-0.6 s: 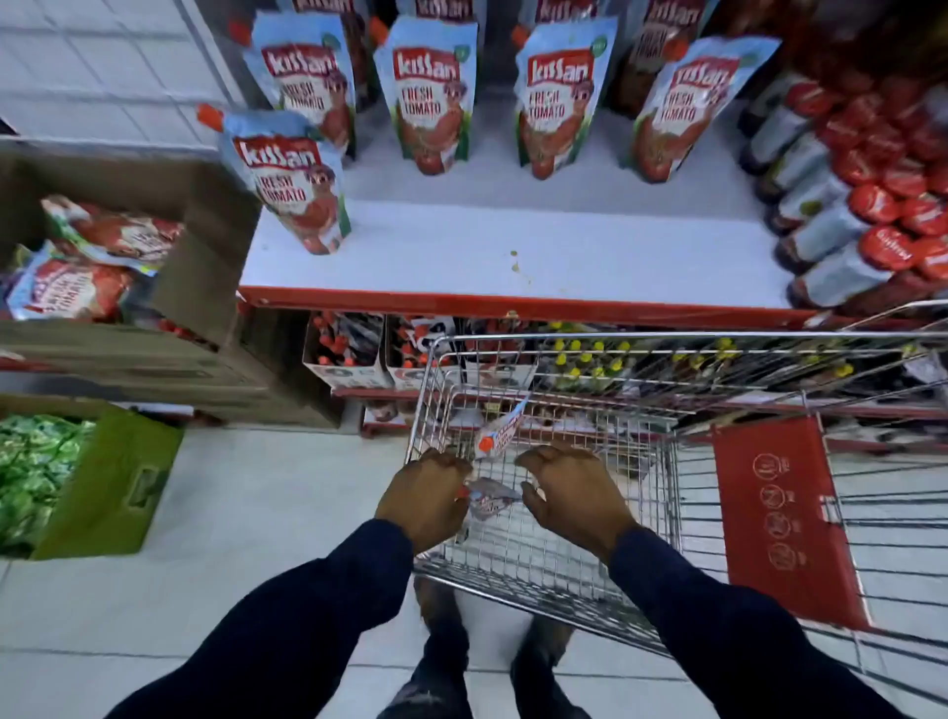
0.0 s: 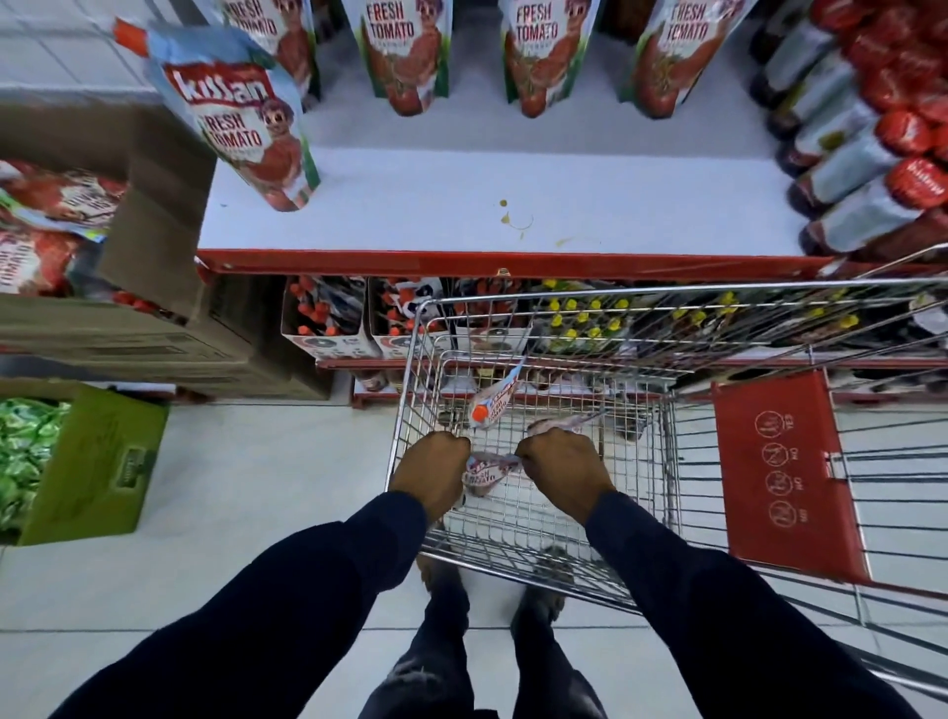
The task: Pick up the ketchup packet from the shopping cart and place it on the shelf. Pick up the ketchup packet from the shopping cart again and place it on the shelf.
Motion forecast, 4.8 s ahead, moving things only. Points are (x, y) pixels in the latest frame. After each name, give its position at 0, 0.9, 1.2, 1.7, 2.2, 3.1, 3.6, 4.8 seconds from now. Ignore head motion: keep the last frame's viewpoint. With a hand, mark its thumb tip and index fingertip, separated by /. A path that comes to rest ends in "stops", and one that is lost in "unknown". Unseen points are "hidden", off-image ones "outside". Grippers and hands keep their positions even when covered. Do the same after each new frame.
Kissan tomato ketchup pouch: (487, 471) (419, 216) (396, 129) (393, 129) (391, 131) (382, 121) stops
Kissan tomato ketchup pouch: (493, 399) (493, 399) (493, 399) (493, 399) (493, 399) (493, 399) (496, 395) (584, 174)
left hand: (447, 470)/(455, 464) (338, 135)/(344, 98) (320, 51)/(329, 5) (325, 58)/(334, 15) (322, 58)/(332, 18) (466, 339)/(475, 277) (489, 408)/(479, 402) (522, 93)/(540, 84)
right hand: (534, 455)/(530, 465) (491, 109)/(496, 114) (453, 28)/(461, 44) (442, 35)/(445, 41) (435, 39)/(440, 41) (549, 339)/(529, 294) (548, 373)/(514, 360) (704, 63)/(697, 60)

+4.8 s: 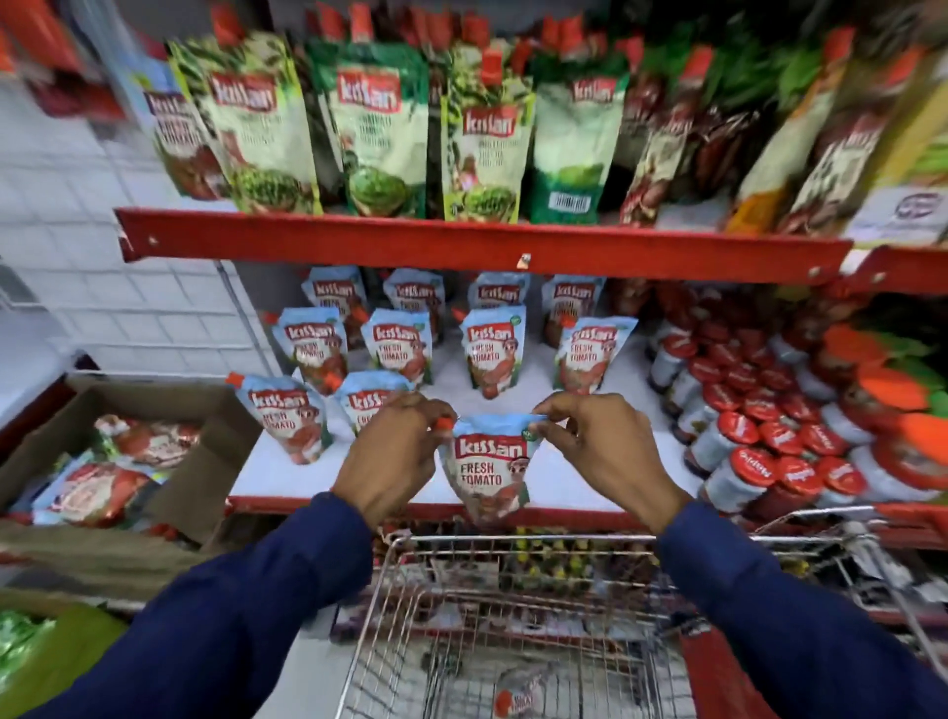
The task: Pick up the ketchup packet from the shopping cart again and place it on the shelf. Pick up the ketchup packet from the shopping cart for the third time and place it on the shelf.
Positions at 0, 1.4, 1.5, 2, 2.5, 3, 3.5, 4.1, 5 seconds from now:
Kissan tomato ketchup pouch: (490, 465) (490, 428) stops
Kissan tomato ketchup pouch: (518, 692) (518, 692) (518, 692) (518, 692) (531, 689) (539, 671) (580, 535) (616, 435) (615, 436)
left hand: (439, 429)/(451, 423) (463, 401)/(462, 378) (469, 404)/(461, 365) (511, 645)/(507, 566) (508, 710)/(514, 680) (488, 667)/(514, 640) (518, 513)/(554, 480) (574, 404)/(595, 389) (581, 408)/(597, 396)
right hand: (536, 421)/(537, 416) (534, 401)/(534, 385) (535, 410)/(539, 375) (577, 634)/(567, 564) (578, 672)/(556, 654) (585, 626)/(575, 634) (645, 485)/(634, 484) (673, 393)/(663, 392) (670, 397)/(658, 394)

